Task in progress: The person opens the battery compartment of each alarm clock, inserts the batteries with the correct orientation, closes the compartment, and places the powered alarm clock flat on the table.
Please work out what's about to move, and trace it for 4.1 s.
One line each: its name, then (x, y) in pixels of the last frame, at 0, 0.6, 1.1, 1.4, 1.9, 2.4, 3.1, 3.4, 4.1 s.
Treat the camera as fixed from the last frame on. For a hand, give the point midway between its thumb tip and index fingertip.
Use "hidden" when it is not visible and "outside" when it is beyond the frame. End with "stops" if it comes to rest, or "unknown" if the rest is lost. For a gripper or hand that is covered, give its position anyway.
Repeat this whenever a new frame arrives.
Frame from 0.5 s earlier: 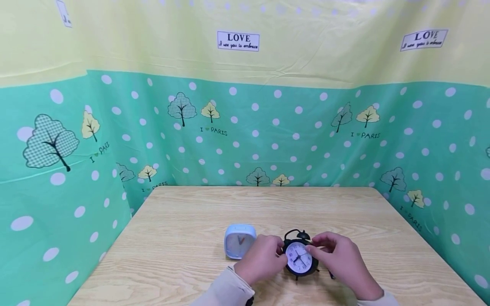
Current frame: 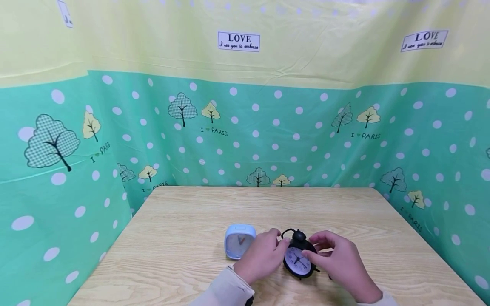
black twin-bell alarm clock: (300, 258) (299, 258) (299, 258) (299, 258) (297, 260) (296, 262) (297, 265) stops
left hand: (284, 238) (287, 239) (287, 240) (288, 244) (288, 252) (289, 256) (291, 264) (291, 267) (289, 276)
right hand: (304, 248) (300, 258) (300, 266) (300, 269) (299, 271) (303, 265) (314, 254) (313, 252) (310, 261)

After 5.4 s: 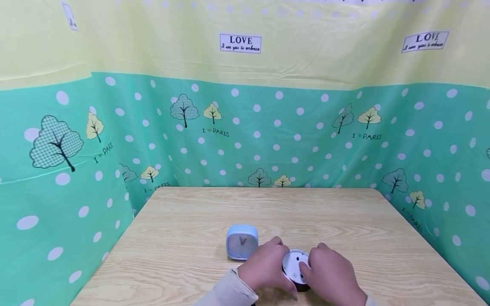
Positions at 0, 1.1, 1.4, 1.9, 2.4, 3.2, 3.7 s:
right hand: (305, 271) (303, 269) (303, 269) (305, 266) (304, 266) (306, 265) (310, 261)

